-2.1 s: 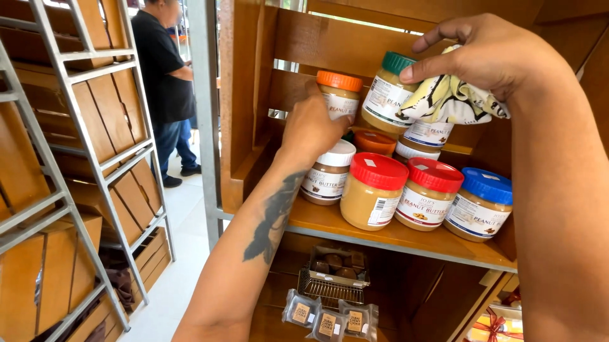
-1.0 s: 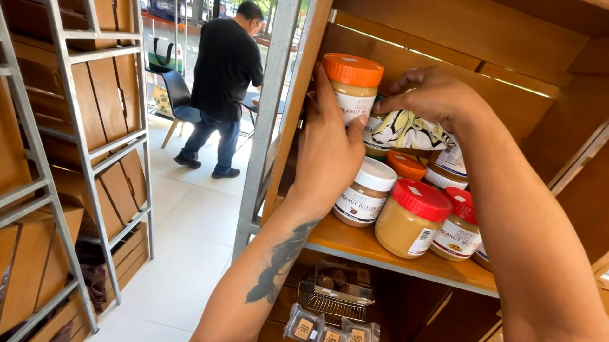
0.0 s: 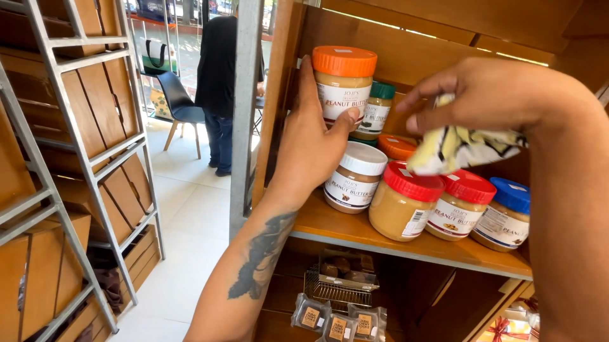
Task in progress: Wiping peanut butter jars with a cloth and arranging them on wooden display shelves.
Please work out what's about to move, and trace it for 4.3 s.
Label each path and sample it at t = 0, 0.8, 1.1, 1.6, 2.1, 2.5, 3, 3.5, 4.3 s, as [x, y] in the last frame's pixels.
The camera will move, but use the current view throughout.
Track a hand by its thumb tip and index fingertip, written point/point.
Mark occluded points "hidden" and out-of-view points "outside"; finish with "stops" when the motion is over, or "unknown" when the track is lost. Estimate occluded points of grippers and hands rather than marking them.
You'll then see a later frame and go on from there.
yellow and white patterned cloth: [462, 147] [548, 161] [510, 150] [588, 111] [564, 122] [533, 134] [459, 136] [461, 134] [510, 190]
orange-lidded peanut butter jar: [343, 84] [434, 95] [471, 108] [521, 79] [520, 89] [503, 103] [434, 110] [433, 113] [454, 114]
red-lidded peanut butter jar: [404, 201] [404, 201] [404, 201] [404, 201] [412, 191] [407, 194] [401, 202] [416, 205] [421, 203]
left hand: [351, 116]/[305, 58] [420, 136]/[379, 54] [454, 150]/[417, 59] [461, 179]/[408, 103] [443, 201]/[433, 169] [453, 218]/[426, 171] [430, 223]/[415, 175] [449, 235]/[426, 168] [433, 229]/[415, 158]
right hand: [417, 129]/[406, 117] [513, 138]/[486, 83] [485, 109]/[478, 57] [564, 44]/[537, 48] [545, 73]/[540, 53] [508, 105]/[516, 65] [437, 106]/[447, 86] [449, 107]/[449, 85] [487, 169]/[466, 148]

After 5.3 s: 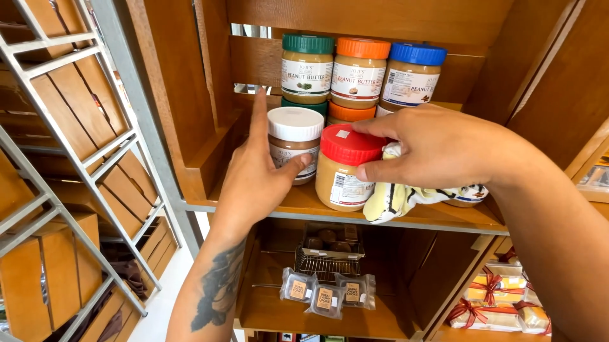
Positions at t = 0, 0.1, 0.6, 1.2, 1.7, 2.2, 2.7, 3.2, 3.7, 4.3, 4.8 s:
yellow and white patterned cloth: [409, 195] [409, 194] [340, 185] [331, 190] [459, 190] [418, 184] [397, 184] [418, 125] [365, 107] [350, 109] [502, 150]
red-lidded peanut butter jar: [348, 167] [348, 166] [316, 153] [293, 138] stops
red-lidded peanut butter jar: [425, 156] [425, 156] [425, 156] [425, 156] [425, 156] [383, 158] [365, 151] [359, 97] [308, 79] [296, 77] [311, 81]
white-lidded peanut butter jar: [294, 144] [288, 141] [265, 121] [271, 126] [299, 146] [271, 134] [268, 146] [262, 156] [264, 165] [268, 181] [301, 187]
left hand: [302, 164]/[259, 91] [299, 159]/[244, 89] [291, 145]/[188, 73] [287, 153]/[193, 67] [304, 173]/[235, 83] [269, 159]/[192, 74] [273, 171]/[198, 83] [271, 183]/[202, 90] [277, 195]/[211, 96] [284, 208]/[224, 109] [310, 217]/[254, 110]
right hand: [374, 174]/[362, 135] [371, 172]/[360, 135] [310, 154]/[339, 124] [333, 169]/[336, 128] [457, 165]/[449, 134] [416, 165]/[411, 136] [372, 151]/[390, 123] [392, 88]/[410, 53] [337, 69]/[357, 35] [318, 65]/[329, 45] [458, 119]/[456, 96]

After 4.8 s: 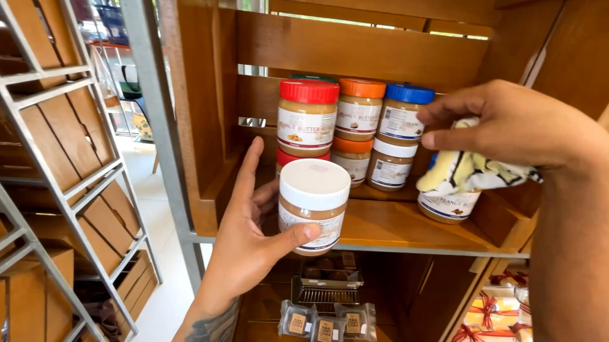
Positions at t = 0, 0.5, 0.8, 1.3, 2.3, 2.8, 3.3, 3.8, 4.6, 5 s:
yellow and white patterned cloth: [471, 171] [484, 208] [501, 182] [499, 171] [468, 155] [424, 143] [471, 122] [462, 152] [383, 221] [459, 164]
white-lidded peanut butter jar: [312, 206] [329, 206] [327, 207] [341, 214] [327, 209] [332, 210] stops
blue-lidded peanut butter jar: [447, 201] [440, 185] [447, 160] [448, 151] [418, 188] stops
blue-lidded peanut butter jar: [404, 113] [404, 113] [404, 113] [404, 113] [404, 113] [402, 117] [434, 93] [429, 116] [378, 175] [377, 183]
left hand: [316, 236]/[260, 144] [328, 238]/[272, 143] [328, 241]/[269, 146] [343, 245]/[287, 148] [329, 243]/[273, 151] [334, 243]/[282, 153] stops
right hand: [432, 146]/[429, 128] [439, 181]/[451, 156] [453, 156]/[467, 112] [452, 143]/[471, 109] [430, 112]/[451, 96] [393, 110]/[416, 95] [455, 70]/[453, 61] [448, 98]/[445, 88] [372, 191]/[380, 162] [429, 122]/[432, 116]

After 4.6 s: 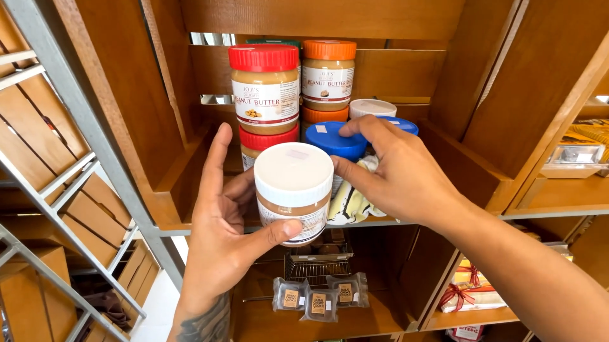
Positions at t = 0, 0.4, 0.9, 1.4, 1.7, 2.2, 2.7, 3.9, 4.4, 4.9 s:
yellow and white patterned cloth: [354, 199] [436, 130] [410, 118] [435, 110] [433, 211] [469, 126] [433, 104] [476, 125] [435, 187] [434, 191]
white-lidded peanut butter jar: [293, 193] [291, 196] [298, 197] [299, 200] [361, 173] [407, 101] [388, 81] [375, 82] stops
blue-lidded peanut butter jar: [403, 128] [403, 128] [403, 128] [403, 128] [403, 128] [403, 128] [403, 128] [403, 128] [376, 160] [377, 161]
blue-lidded peanut butter jar: [337, 152] [335, 162] stops
left hand: [296, 231]/[228, 130] [297, 232]/[231, 133] [306, 233]/[242, 131] [306, 240]/[237, 134] [372, 224]/[280, 86] [404, 114]/[372, 48] [370, 85]/[374, 54] [363, 125]/[352, 102] [333, 170]/[331, 158] [350, 182]/[343, 147]
right hand: [340, 168]/[348, 135] [402, 84]/[407, 77] [355, 121]/[381, 104] [380, 84]/[401, 64] [407, 221]/[350, 134] [437, 109]/[403, 58] [396, 87]/[392, 61] [439, 101]/[439, 87] [395, 169]/[378, 133] [395, 173]/[397, 126]

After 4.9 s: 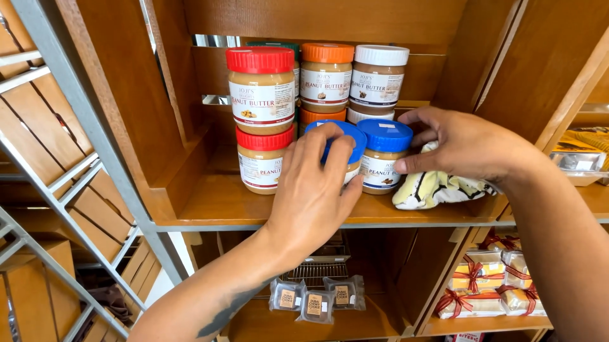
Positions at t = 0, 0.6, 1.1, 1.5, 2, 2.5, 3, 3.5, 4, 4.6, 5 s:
yellow and white patterned cloth: [440, 188] [393, 188] [385, 180] [379, 177] [386, 188] [396, 182] [377, 216] [331, 325] outside outside outside
blue-lidded peanut butter jar: [383, 157] [341, 162] [323, 165] stops
blue-lidded peanut butter jar: [338, 157] [340, 78] [352, 86] [328, 99] stops
left hand: [356, 176]/[350, 141] [358, 100]/[341, 45] [366, 102]/[355, 48] [322, 100]/[324, 48] [276, 147]/[251, 99] [269, 177]/[228, 117] [341, 261]/[333, 226] [311, 299]/[350, 289] outside outside outside
right hand: [401, 169]/[404, 125] [358, 173]/[368, 127] [364, 156]/[356, 108] [366, 133]/[360, 113] [364, 160]/[358, 130] [380, 149]/[380, 133] [386, 242]/[378, 207] outside/[328, 334] outside outside outside

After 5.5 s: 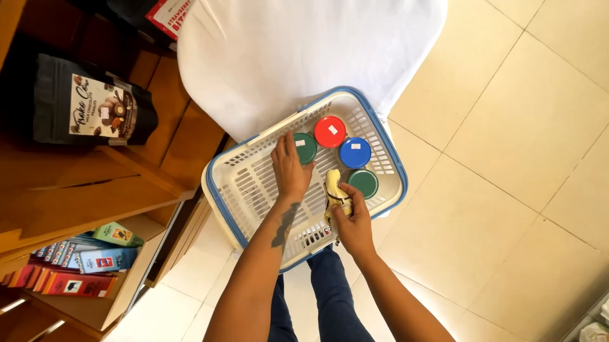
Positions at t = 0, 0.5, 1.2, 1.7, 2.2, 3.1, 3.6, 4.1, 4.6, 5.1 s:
yellow and white patterned cloth: [336, 195] [303, 192] outside hidden hidden hidden hidden hidden hidden hidden
green-lidded peanut butter jar: [303, 149] [307, 176] outside hidden hidden hidden hidden hidden hidden hidden
left hand: [313, 164]/[290, 133] [316, 198]/[299, 158] outside unknown
right hand: [333, 209]/[339, 184] [315, 211]/[294, 202] outside/[226, 318] unknown

